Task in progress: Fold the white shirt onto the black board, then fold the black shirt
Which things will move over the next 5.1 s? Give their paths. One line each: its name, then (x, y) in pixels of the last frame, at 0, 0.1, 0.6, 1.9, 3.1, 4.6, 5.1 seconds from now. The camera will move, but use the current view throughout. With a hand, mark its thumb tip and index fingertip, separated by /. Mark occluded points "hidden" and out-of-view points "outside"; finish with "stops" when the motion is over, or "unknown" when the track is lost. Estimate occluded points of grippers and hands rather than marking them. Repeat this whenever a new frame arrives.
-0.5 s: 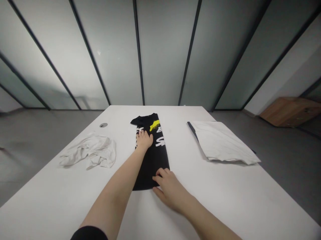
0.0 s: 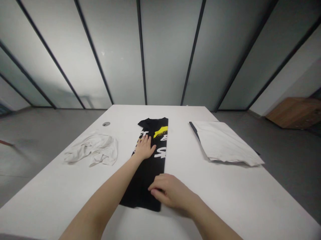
black printed T-shirt: (150, 157) (150, 160) (148, 166) (143, 185) stops
left hand: (155, 145)/(150, 137) (155, 147)/(150, 138) (156, 142)/(150, 139) (166, 154)/(162, 154) (169, 154)/(171, 153) (153, 144)/(156, 148) (167, 157)/(164, 146)
right hand: (153, 192)/(147, 194) (155, 183)/(150, 184) (147, 211)/(140, 209) (170, 163)/(169, 166) (167, 134)/(172, 138) (165, 138)/(166, 133) (166, 137)/(166, 133)

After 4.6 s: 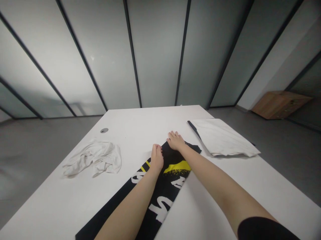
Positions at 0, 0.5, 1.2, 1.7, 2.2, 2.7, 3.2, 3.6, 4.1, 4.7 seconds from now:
black printed T-shirt: (150, 187) (151, 187) (151, 187) (154, 182) (158, 165) (158, 163) (161, 150) (162, 141) stops
left hand: (158, 146)/(161, 149) (172, 158)/(168, 147) (169, 157)/(167, 149) (163, 170)/(159, 157) (156, 173)/(153, 160) (161, 176)/(156, 162) (152, 173)/(155, 164) (157, 177)/(159, 166) (157, 172)/(157, 171) (153, 172)/(155, 170)
right hand: (167, 139)/(168, 133) (169, 137)/(167, 134) (174, 160)/(170, 150) (166, 166)/(166, 153) (164, 142)/(163, 134) (162, 142)/(163, 133) (153, 143)/(156, 135) (155, 136)/(154, 129) (164, 157)/(161, 151) (170, 167)/(167, 168)

